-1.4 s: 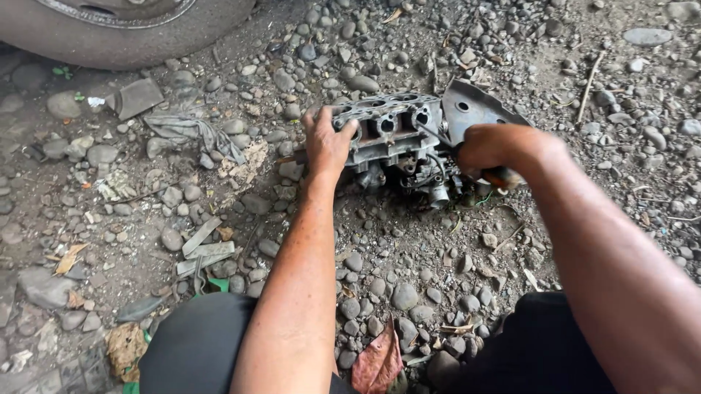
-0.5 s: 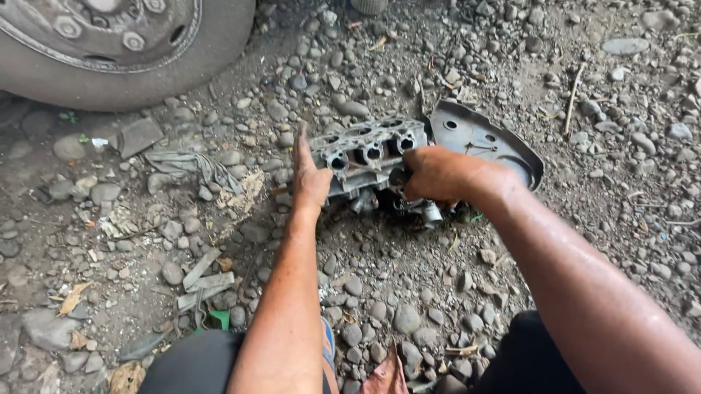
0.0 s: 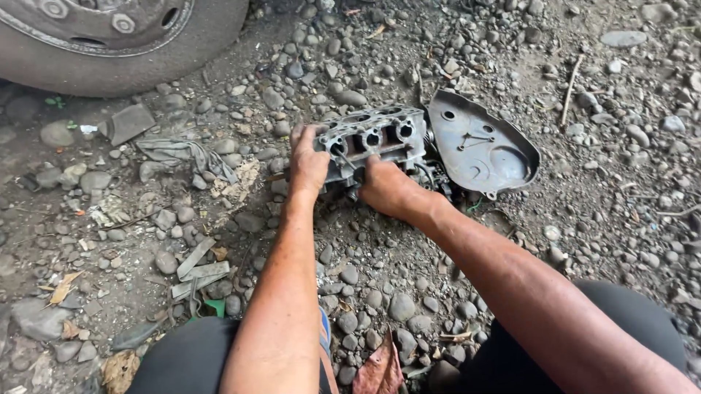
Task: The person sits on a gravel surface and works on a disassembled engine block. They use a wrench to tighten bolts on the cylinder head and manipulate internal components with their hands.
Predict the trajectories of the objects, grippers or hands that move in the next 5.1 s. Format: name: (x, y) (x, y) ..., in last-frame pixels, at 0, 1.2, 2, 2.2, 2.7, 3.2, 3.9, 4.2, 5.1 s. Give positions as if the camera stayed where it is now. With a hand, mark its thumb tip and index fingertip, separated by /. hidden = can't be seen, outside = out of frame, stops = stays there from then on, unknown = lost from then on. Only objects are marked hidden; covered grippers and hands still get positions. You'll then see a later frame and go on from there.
screwdriver with orange and black handle: (359, 175) (361, 165) hidden hidden hidden hidden hidden hidden (407, 150)
left hand: (320, 157)/(326, 129) (322, 167)/(328, 131) (328, 167)/(327, 130) (328, 166)/(327, 129) (331, 164)/(329, 128) (332, 163)/(329, 127) (332, 161)/(328, 127) (333, 163)/(325, 129) (326, 158)/(326, 128)
right hand: (358, 193)/(369, 176) (378, 195)/(375, 195) (436, 154)/(423, 156) (433, 159)/(418, 163) (420, 161)/(417, 164) (418, 141)/(428, 149) (414, 145)/(427, 155) (430, 147)/(436, 160) (412, 162)/(377, 148)

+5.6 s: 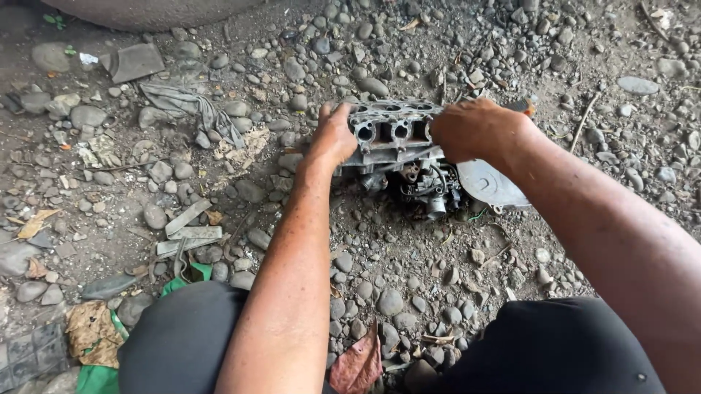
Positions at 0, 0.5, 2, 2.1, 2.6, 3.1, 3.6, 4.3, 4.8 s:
screwdriver with orange and black handle: (506, 113) (415, 145) (535, 175) (534, 176) hidden hidden hidden (403, 155) (418, 148)
left hand: (345, 141)/(356, 113) (347, 139)/(356, 111) (374, 144)/(357, 110) (368, 143)/(355, 112) (364, 144)/(355, 115) (365, 143)/(353, 113) (366, 142)/(354, 112) (359, 122)/(357, 115) (363, 117)/(360, 110)
right hand: (461, 149)/(456, 150) (420, 155)/(416, 148) (520, 187)/(515, 152) (514, 183)/(492, 154) (473, 160)/(469, 167) (463, 165)/(446, 168) (463, 158)/(461, 165) (420, 168)/(416, 172) (437, 153)/(439, 164)

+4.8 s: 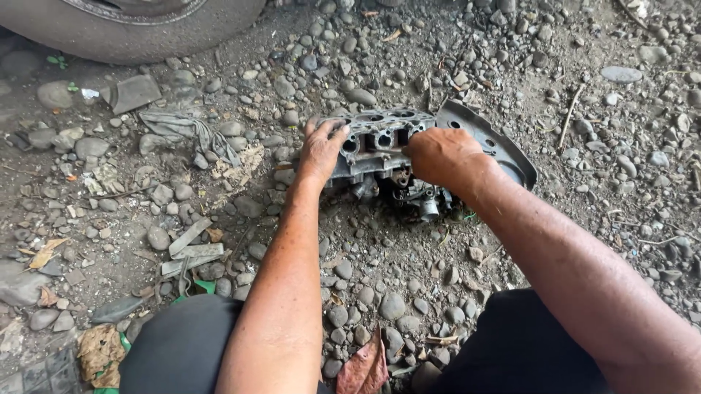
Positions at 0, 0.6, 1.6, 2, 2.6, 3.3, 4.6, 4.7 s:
screwdriver with orange and black handle: (403, 154) (406, 154) (388, 153) (390, 156) (395, 151) (397, 152) (452, 144) (453, 147)
right hand: (421, 157)/(425, 168) (430, 181)/(410, 168) (404, 185)/(398, 178) (407, 188)/(403, 185) (412, 184)/(404, 170) (410, 181)/(406, 170) (413, 154)/(414, 163) (411, 152)/(411, 163)

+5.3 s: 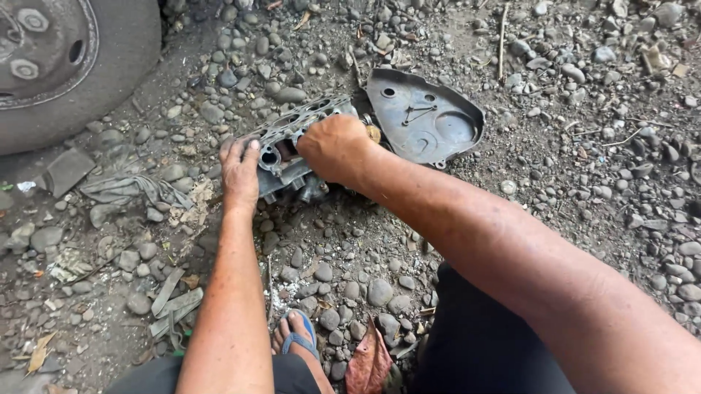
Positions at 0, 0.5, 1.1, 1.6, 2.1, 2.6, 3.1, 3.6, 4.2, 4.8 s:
right hand: (324, 151)/(326, 161) (336, 151)/(337, 157) (330, 167)/(333, 172) (323, 167)/(327, 173) (333, 165)/(339, 169) (332, 162)/(340, 163) (342, 160)/(347, 166) (332, 162)/(337, 168) (325, 157)/(323, 164) (319, 150)/(322, 153)

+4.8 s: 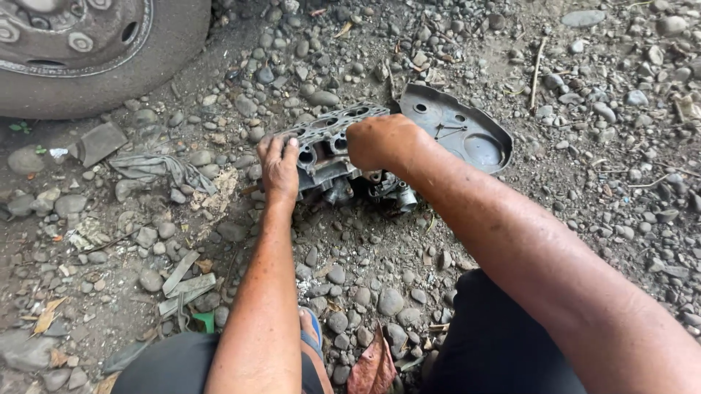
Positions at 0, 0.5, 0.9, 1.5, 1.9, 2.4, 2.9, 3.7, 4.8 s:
screwdriver with orange and black handle: hidden hidden hidden (357, 160) (379, 148) (406, 133) hidden hidden (421, 141)
right hand: (360, 153)/(361, 156) (366, 151)/(365, 157) (365, 166)/(363, 172) (372, 164)/(372, 170) (370, 155)/(371, 165) (360, 152)/(365, 160) (385, 141)/(385, 150) (371, 150)/(370, 158) (356, 157)/(356, 164)

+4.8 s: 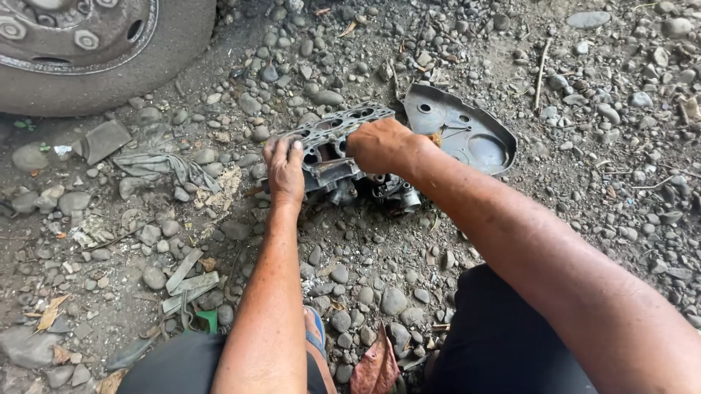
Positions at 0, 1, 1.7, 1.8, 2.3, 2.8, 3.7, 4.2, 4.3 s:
screwdriver with orange and black handle: (427, 141) (397, 144) (398, 147) (397, 146) (404, 138) (421, 133) (407, 154) (392, 180) (334, 165)
right hand: (362, 156)/(361, 163) (351, 158)/(355, 168) (353, 161)/(356, 171) (353, 162)/(358, 171) (364, 158)/(366, 165) (371, 151)/(375, 160) (348, 161)/(349, 168) (347, 174)/(346, 183) (354, 173)/(354, 180)

